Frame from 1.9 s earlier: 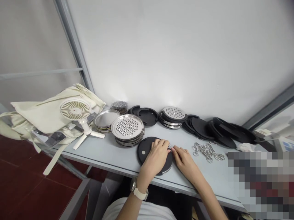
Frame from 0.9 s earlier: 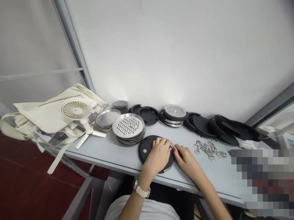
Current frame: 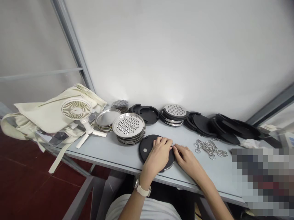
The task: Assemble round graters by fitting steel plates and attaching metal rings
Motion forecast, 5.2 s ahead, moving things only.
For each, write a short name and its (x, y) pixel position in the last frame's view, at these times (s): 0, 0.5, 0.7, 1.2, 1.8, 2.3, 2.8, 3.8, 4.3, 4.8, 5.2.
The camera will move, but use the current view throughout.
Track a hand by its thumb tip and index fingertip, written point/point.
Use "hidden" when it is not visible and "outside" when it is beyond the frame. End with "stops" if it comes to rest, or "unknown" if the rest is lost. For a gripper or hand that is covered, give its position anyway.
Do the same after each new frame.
right hand: (173, 148)/(173, 154) (174, 148)/(175, 155) (174, 148)/(176, 154) (174, 147)/(176, 153) (174, 144)/(173, 147) (174, 145)/(175, 150) (174, 145)/(176, 152) stops

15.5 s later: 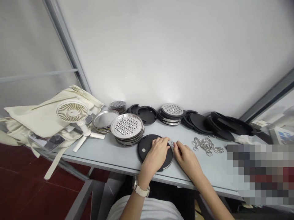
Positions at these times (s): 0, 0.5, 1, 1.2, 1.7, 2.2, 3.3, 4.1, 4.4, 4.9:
right hand: (174, 145)/(176, 152) (173, 147)/(171, 152) (172, 148)/(173, 155) (172, 148)/(174, 156) (174, 147)/(178, 155) (172, 146)/(171, 150) (172, 147)/(174, 157) (172, 147)/(174, 156) stops

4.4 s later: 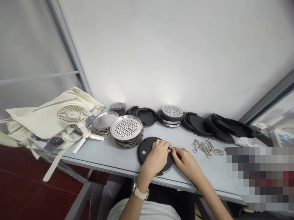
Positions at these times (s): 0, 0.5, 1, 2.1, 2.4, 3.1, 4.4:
left hand: (169, 150)/(173, 149) (169, 150)/(173, 150) (168, 149)/(172, 151) (170, 150)/(174, 149) (170, 150)/(174, 145) (169, 150)/(178, 145) (169, 150)/(176, 149)

